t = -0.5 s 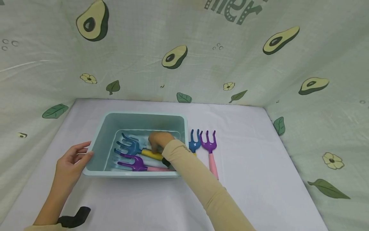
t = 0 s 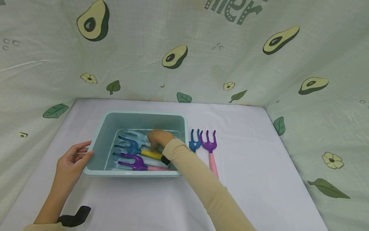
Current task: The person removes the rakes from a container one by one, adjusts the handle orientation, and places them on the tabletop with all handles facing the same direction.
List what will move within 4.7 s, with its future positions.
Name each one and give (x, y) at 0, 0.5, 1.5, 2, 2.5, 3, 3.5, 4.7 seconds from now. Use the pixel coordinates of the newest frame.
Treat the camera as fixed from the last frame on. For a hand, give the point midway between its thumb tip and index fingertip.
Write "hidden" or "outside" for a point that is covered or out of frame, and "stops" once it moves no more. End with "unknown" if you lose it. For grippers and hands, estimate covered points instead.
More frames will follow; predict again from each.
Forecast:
light blue toy rake: (146, 141) (146, 139) (146, 130) (161, 122) (194, 127) (219, 139) (226, 148) (228, 154)
right hand: (154, 149) (153, 144) (152, 137) (168, 131) (199, 137) (222, 149) (228, 158) (232, 164)

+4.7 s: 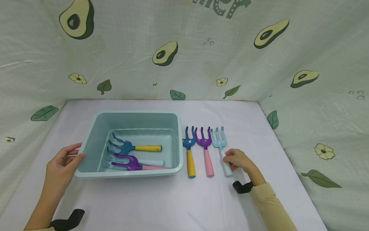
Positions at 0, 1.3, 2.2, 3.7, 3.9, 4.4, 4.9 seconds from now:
right hand: (227, 160) (226, 161) (222, 153) (184, 124) (174, 124) (153, 127) (139, 138)

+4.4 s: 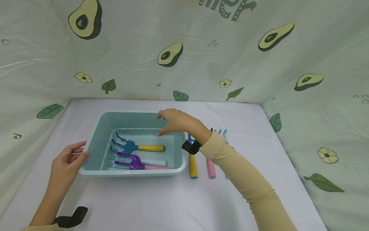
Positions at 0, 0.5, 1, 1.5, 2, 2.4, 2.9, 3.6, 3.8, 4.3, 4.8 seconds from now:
blue rake with yellow handle: (138, 148) (138, 148) (138, 148) (138, 147) (138, 147) (139, 148) (138, 147) (137, 140) (136, 138) (145, 128) (162, 122)
right hand: (157, 127) (143, 137) (140, 148) (145, 150) (145, 150) (145, 151) (144, 149) (145, 146) (144, 144) (152, 138) (170, 132)

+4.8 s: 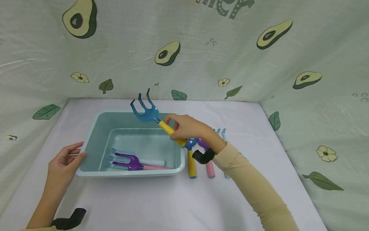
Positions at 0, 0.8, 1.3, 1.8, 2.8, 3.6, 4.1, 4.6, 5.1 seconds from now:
blue rake with yellow handle: (160, 122) (206, 127) (227, 137) (236, 146) (238, 152) stops
right hand: (168, 132) (212, 138) (231, 147) (240, 157) (243, 162) (244, 163) (243, 163) (244, 160) (239, 154)

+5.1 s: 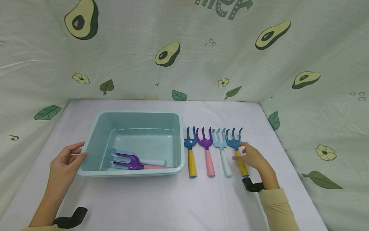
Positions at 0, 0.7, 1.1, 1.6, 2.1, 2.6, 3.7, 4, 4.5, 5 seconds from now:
right hand: (239, 153) (222, 142) (206, 135) (179, 130) (154, 132) (135, 142) (138, 166) (139, 168) (142, 170) (144, 170)

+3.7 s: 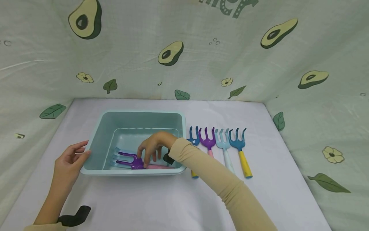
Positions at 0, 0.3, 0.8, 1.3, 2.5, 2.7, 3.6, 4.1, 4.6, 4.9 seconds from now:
purple rake with pink handle: (146, 166) (146, 166) (146, 166) (147, 165) (143, 162) (140, 159) (147, 133) (173, 128) (211, 130) (231, 135)
right hand: (140, 166) (141, 168) (144, 169) (147, 169) (152, 167) (149, 164) (153, 143) (177, 139) (215, 141) (235, 145)

